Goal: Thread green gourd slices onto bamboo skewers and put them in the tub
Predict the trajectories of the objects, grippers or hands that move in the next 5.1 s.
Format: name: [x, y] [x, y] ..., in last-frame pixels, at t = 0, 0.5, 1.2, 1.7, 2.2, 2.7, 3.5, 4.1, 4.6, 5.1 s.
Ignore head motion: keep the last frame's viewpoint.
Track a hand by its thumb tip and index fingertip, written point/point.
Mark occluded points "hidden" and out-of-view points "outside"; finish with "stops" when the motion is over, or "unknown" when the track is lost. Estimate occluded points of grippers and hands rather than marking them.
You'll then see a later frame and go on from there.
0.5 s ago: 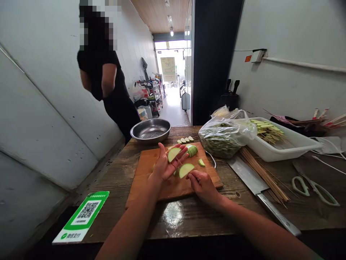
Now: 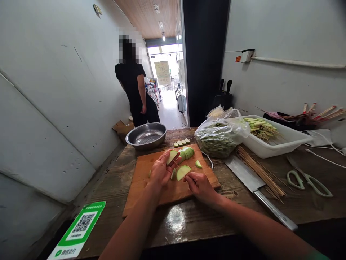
bamboo skewer: [179, 167] [184, 164] [195, 153] [191, 153] [182, 166] [196, 153] [185, 160] [179, 170] [179, 171] [181, 169]
green gourd slice: [183, 172] [186, 167] [196, 155] [193, 156] [185, 169] [197, 155] [187, 164] [182, 174] [182, 175] [183, 172]
green gourd slice: [172, 156] [180, 158] [192, 148] [188, 149] [179, 160] [194, 148] [182, 156] [175, 167] [175, 168] [177, 166]
green gourd slice: hidden hidden hidden hidden hidden hidden [167, 148] [163, 154] [162, 155] [154, 156]
left hand: [169, 153]/[171, 151] [176, 153]/[179, 152] [176, 177]/[176, 167] [180, 167]/[181, 160] [178, 156]/[182, 154] [177, 167]/[177, 157] [165, 153]/[166, 146] [161, 155]/[160, 148] [161, 154]/[161, 148] [158, 153]/[152, 150]
right hand: [186, 177]/[184, 183] [190, 171]/[187, 177] [198, 159]/[196, 166] [196, 161]/[193, 168] [188, 173]/[187, 180] [198, 160]/[195, 166] [190, 169]/[189, 176] [185, 178]/[185, 186] stops

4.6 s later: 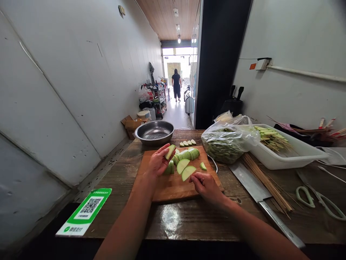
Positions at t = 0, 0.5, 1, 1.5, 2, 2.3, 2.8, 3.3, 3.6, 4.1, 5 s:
green gourd slice: [170, 152] [163, 151] [172, 149] [173, 150] [172, 150] [173, 151] [174, 151] [173, 151] [174, 151] [179, 154] [174, 157]
left hand: [169, 150]/[170, 144] [167, 149]/[161, 145] [170, 149]/[170, 148] [168, 150]/[171, 149] [168, 149]/[172, 148] [169, 150]/[173, 149] [170, 151]/[173, 148] [170, 151]/[172, 148] [171, 152]/[173, 149] [176, 153]/[179, 150] [169, 150]/[177, 152]

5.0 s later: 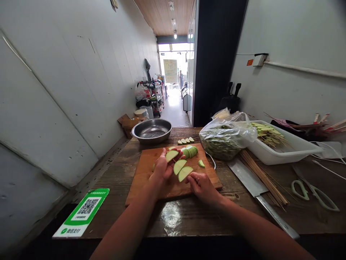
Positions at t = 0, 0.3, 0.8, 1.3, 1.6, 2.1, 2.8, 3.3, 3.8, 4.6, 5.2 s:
bamboo skewer: [182, 169] [183, 169] [185, 162] [185, 157] [187, 156] [189, 155] [183, 162] [184, 160] [182, 165] [182, 156] [193, 147]
green gourd slice: [185, 173] [185, 172] [187, 165] [189, 160] [191, 158] [194, 160] [188, 167] [188, 166] [185, 169] [184, 159] [194, 150]
green gourd slice: [179, 166] [179, 165] [182, 158] [183, 153] [184, 152] [186, 150] [180, 156] [182, 155] [179, 162] [179, 152] [191, 142]
green gourd slice: [171, 155] [172, 155] [178, 151] [179, 147] [181, 145] [184, 143] [176, 148] [175, 149] [173, 152] [174, 145] [188, 135]
left hand: [166, 149]/[175, 150] [166, 149]/[176, 151] [172, 147]/[185, 149] [189, 156]/[188, 154] [190, 157]/[189, 156] [191, 157]/[195, 159] [179, 148]/[184, 149] [183, 151]/[186, 151] [167, 143]/[176, 145] [177, 148]/[180, 146] [174, 151]/[170, 143]
right hand: [188, 177]/[187, 185] [188, 177]/[187, 184] [190, 170]/[187, 177] [191, 170]/[188, 175] [192, 169]/[189, 175] [193, 166]/[190, 174] [189, 172]/[188, 180] [189, 171]/[188, 180] [187, 174]/[187, 182] [191, 171]/[189, 177] [198, 162]/[194, 165]

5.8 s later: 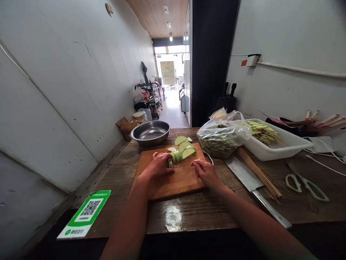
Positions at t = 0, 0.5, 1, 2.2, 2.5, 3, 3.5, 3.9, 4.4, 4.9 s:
bamboo skewer: [187, 149] [187, 150] [176, 160] [173, 165] stops
green gourd slice: [188, 152] [189, 152] [180, 162] [176, 168] [176, 168] [176, 168] stops
green gourd slice: [184, 146] [185, 146] [173, 157] [170, 163] stops
green gourd slice: [180, 140] [181, 140] [167, 151] [165, 157] [165, 157] [165, 157] [165, 157] [166, 157] [167, 156] [167, 154]
green gourd slice: hidden hidden [154, 142] [155, 148] [155, 148] [155, 148] [156, 148] [157, 149] [160, 149] [162, 150]
left hand: [173, 170]/[173, 159] [172, 165]/[172, 151] [150, 145]/[155, 140] [148, 147]/[155, 143] [149, 147]/[155, 142] [149, 147]/[155, 142] [150, 147]/[156, 142] [152, 147]/[158, 141] [155, 147]/[161, 141] [158, 148]/[164, 144]
right hand: [193, 163]/[191, 167] [194, 163]/[191, 167] [189, 172]/[187, 178] [185, 177]/[183, 182] stops

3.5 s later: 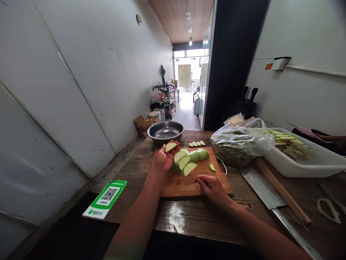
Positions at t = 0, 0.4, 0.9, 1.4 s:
left hand: [165, 144]/[172, 140] [167, 145]/[173, 140] [170, 146]/[176, 141] [173, 147]/[179, 143]

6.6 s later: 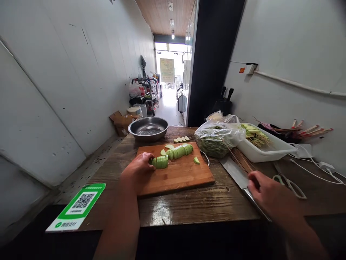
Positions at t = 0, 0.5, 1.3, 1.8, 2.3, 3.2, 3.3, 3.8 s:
bamboo skewer: [238, 162] [177, 151] [172, 155] [168, 159] [168, 160] [169, 159] [169, 159] [175, 161]
green gourd slice: [154, 162] [156, 156] [155, 144] [150, 144] [150, 146] [151, 146] [151, 146] [163, 146]
left hand: [153, 168]/[156, 160] [156, 163]/[158, 153] [155, 144]/[156, 145] [149, 144]/[153, 142] [148, 146]/[152, 142] [150, 145]/[153, 141] [150, 146]/[153, 141] [161, 146]/[165, 143]
right hand: [250, 183]/[249, 182] [190, 160]/[186, 160] [187, 169]/[181, 163] [186, 173]/[181, 169] [186, 173]/[179, 166] [186, 172]/[179, 166] [186, 172]/[179, 165] [183, 174]/[179, 166]

